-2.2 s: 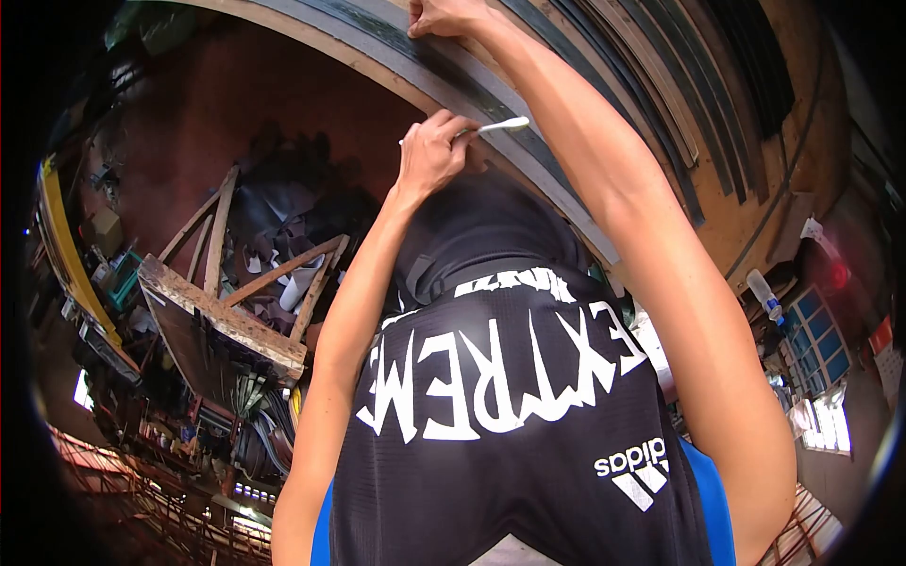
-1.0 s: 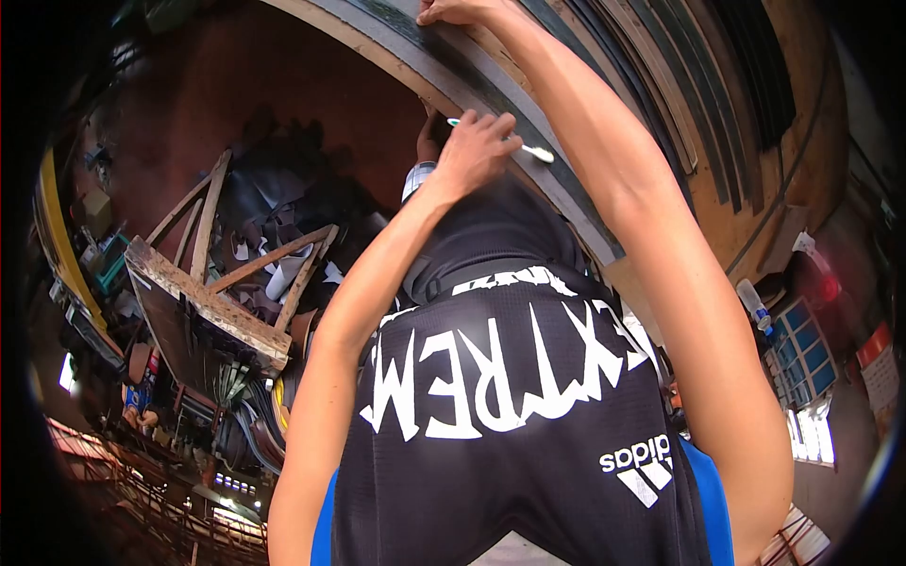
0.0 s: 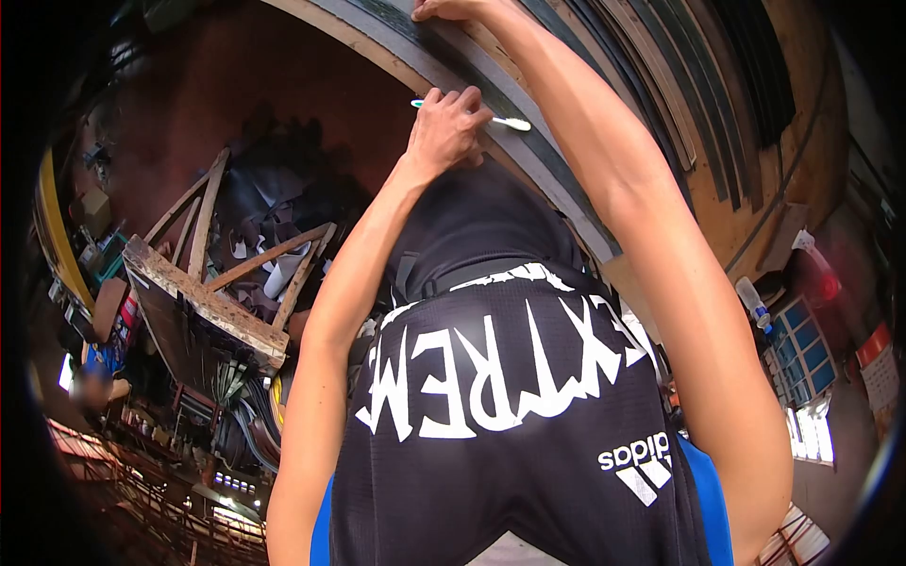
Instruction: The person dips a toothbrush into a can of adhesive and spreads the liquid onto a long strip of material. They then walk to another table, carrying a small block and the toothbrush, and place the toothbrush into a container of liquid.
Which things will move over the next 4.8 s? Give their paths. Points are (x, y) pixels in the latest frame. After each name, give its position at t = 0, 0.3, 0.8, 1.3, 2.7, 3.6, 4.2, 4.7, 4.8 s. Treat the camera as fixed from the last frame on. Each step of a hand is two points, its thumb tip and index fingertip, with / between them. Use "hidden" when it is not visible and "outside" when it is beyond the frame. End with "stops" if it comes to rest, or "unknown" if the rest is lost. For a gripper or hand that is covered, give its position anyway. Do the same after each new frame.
white and green toothbrush: (473, 115) (493, 130) (427, 88) (516, 155) outside outside outside (168, 17) (163, 17)
left hand: (468, 126)/(487, 117) (490, 148)/(504, 139) (427, 93)/(440, 85) (509, 169)/(520, 161) outside outside outside (166, 19)/(166, 19) (159, 21)/(160, 21)
right hand: (426, 25)/(431, 19) (432, 31)/(437, 23) (449, 36)/(454, 28) (427, 25)/(431, 14) (425, 24)/(427, 16) (428, 23)/(430, 15) (432, 14)/(422, 16) stops

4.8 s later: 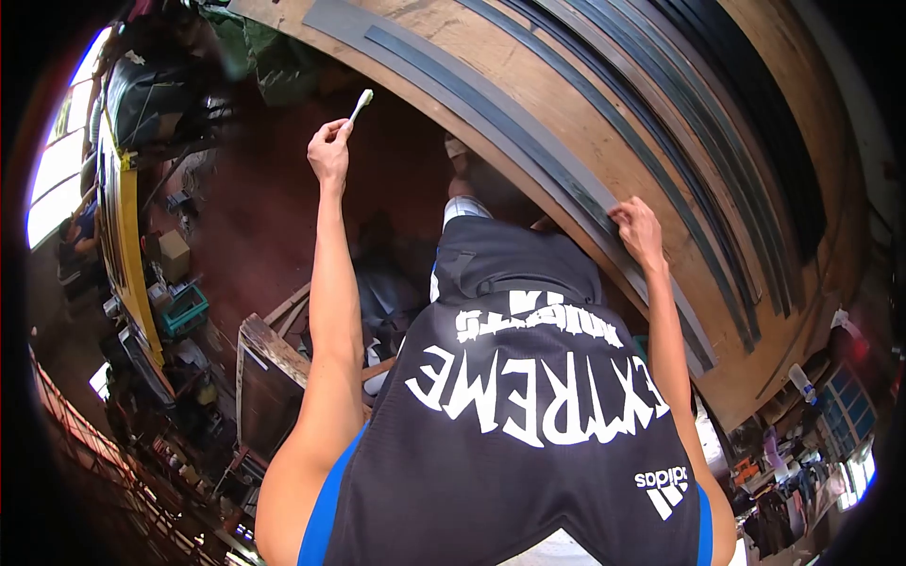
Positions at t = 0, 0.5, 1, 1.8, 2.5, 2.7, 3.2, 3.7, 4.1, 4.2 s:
white and green toothbrush: (351, 119) (291, 53) (267, 73) outside outside outside outside outside (252, 17) (266, 20)
left hand: (348, 122)/(345, 121) (286, 56)/(287, 58) (263, 82)/(266, 75) outside outside outside outside (259, 8)/(267, 4) (241, 29)/(248, 27) (252, 32)/(258, 31)
right hand: (621, 218)/(612, 215) (535, 81)/(544, 89) outside outside outside outside outside outside outside outside

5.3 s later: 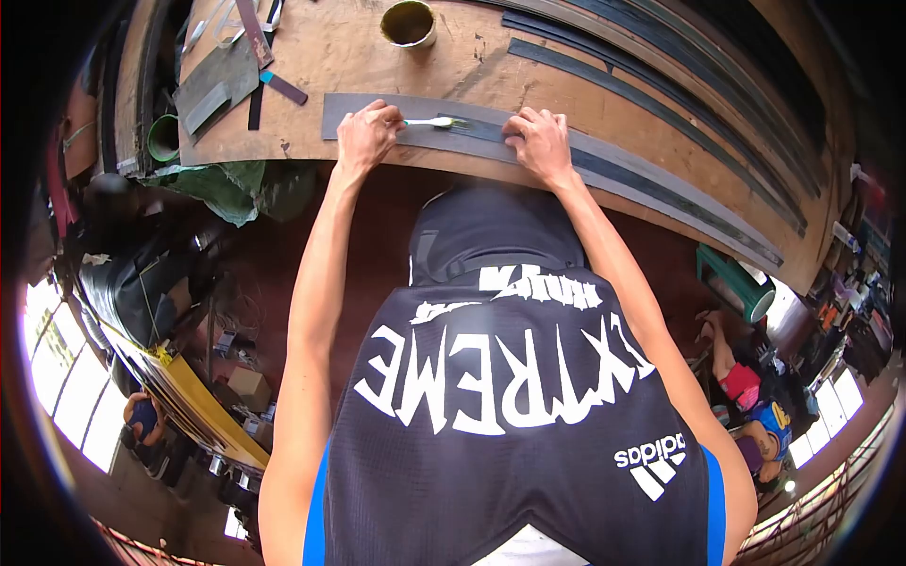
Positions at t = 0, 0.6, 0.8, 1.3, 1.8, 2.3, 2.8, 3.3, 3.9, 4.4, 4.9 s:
white and green toothbrush: (406, 123) (406, 121) (393, 128) (391, 134) (429, 148) (421, 139) (389, 139) (420, 139) (381, 144) (450, 150) (425, 134)
left hand: (404, 121)/(399, 123) (402, 119)/(397, 123) (390, 130)/(382, 132) (382, 138)/(378, 133) (419, 153)/(415, 149) (415, 142)/(411, 146) (388, 144)/(383, 145) (419, 143)/(412, 149) (376, 156)/(372, 154) (441, 155)/(440, 145) (426, 134)/(421, 138)
right hand: (509, 140)/(508, 132) (511, 140)/(509, 132) (509, 140)/(509, 132) (509, 141)/(508, 132) (510, 141)/(509, 132) (509, 141)/(509, 132) (509, 141)/(509, 132) (509, 142)/(509, 132) (508, 142)/(509, 139) (525, 144)/(522, 138) (535, 149)/(536, 144)

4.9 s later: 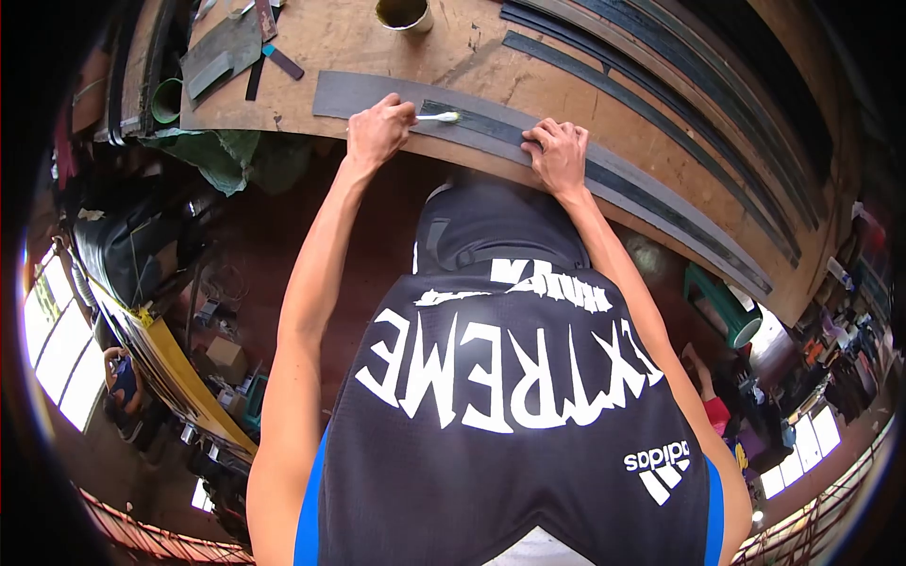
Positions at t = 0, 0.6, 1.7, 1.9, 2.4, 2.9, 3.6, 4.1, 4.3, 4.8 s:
white and green toothbrush: (415, 117) (400, 113) (378, 114) (366, 112) (393, 101) (413, 112) (365, 104) (402, 99) (451, 117) (508, 140)
left hand: (416, 117)/(411, 121) (396, 115)/(394, 116) (376, 112)/(369, 113) (365, 114)/(362, 113) (389, 105)/(388, 103) (418, 111)/(419, 109) (372, 104)/(372, 101) (399, 111)/(402, 104) (443, 127)/(447, 124) (502, 143)/(500, 143)
right hand: (525, 144)/(527, 138) (528, 145)/(529, 139) (529, 147)/(530, 138) (534, 150)/(537, 141) (545, 154)/(547, 138) (546, 154)/(549, 140) (546, 154)/(548, 145) (552, 157)/(550, 150) (568, 157)/(568, 151) (595, 176)/(601, 160)

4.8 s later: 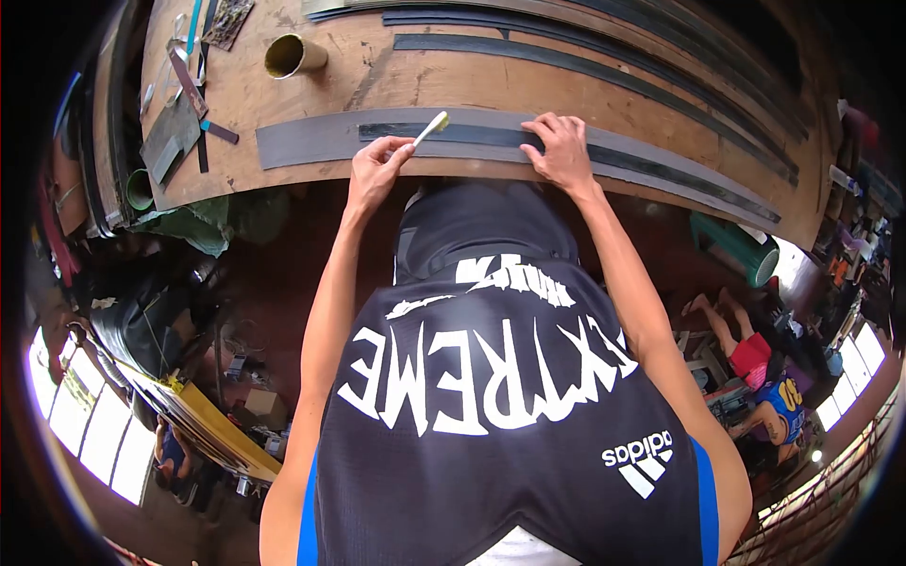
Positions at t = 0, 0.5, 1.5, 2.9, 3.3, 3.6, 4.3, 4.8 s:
white and green toothbrush: (418, 140) (453, 139) (267, 185) hidden (150, 200) (128, 236) (154, 211) (210, 170)
open metal adhesive can: (294, 57) (294, 57) (294, 57) (219, 70) (199, 84) (217, 58) (245, 44) (344, 38)
left hand: (411, 145)/(413, 145) (449, 139)/(454, 137) (271, 201)/(268, 195) (184, 143)/(186, 132) (141, 225)/(152, 204) (132, 260)/(130, 241) (150, 239)/(150, 225) (210, 194)/(215, 182)
right hand: (525, 146)/(527, 127) (510, 145)/(511, 131) (482, 127)/(492, 120) (241, 43)/(197, 34) (229, 69)/(179, 54) (236, 61)/(194, 29) (274, 35)/(232, 7) (335, 78)/(348, 24)

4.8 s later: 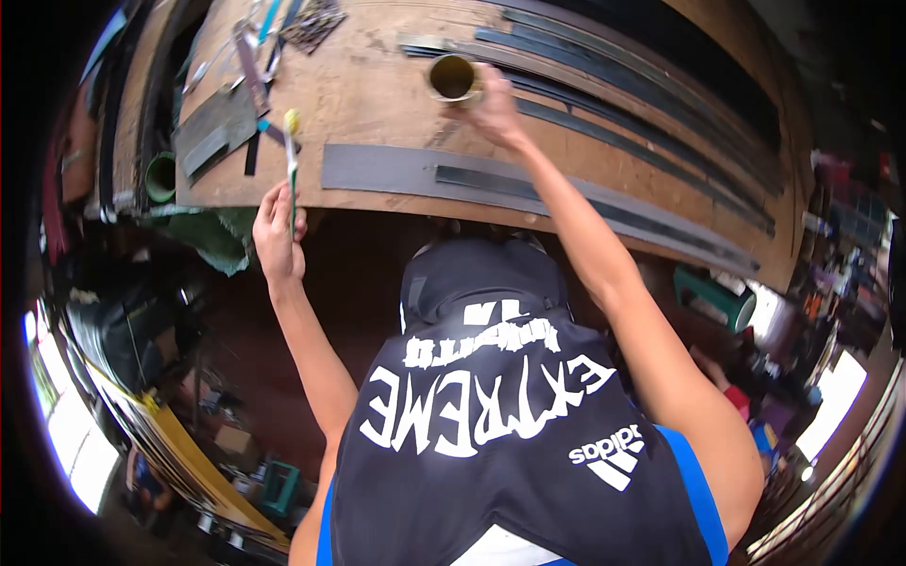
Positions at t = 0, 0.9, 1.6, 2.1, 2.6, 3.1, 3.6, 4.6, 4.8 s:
white and green toothbrush: (292, 167) (572, 206) (593, 206) (609, 211) (566, 196) (552, 197) (524, 191) (501, 191) (452, 182)
open metal adhesive can: (456, 81) (403, 99) stops
left hand: (287, 192)/(292, 182) (554, 211)/(570, 201) (582, 209)/(598, 207) (595, 212)/(612, 211) (555, 201)/(572, 199) (543, 204)/(557, 200) (519, 200)/(533, 193) (493, 193)/(507, 190) (451, 187)/(464, 182)
right hand: (437, 114)/(457, 69) (648, 224)/(650, 215) (636, 226)/(637, 218) stops

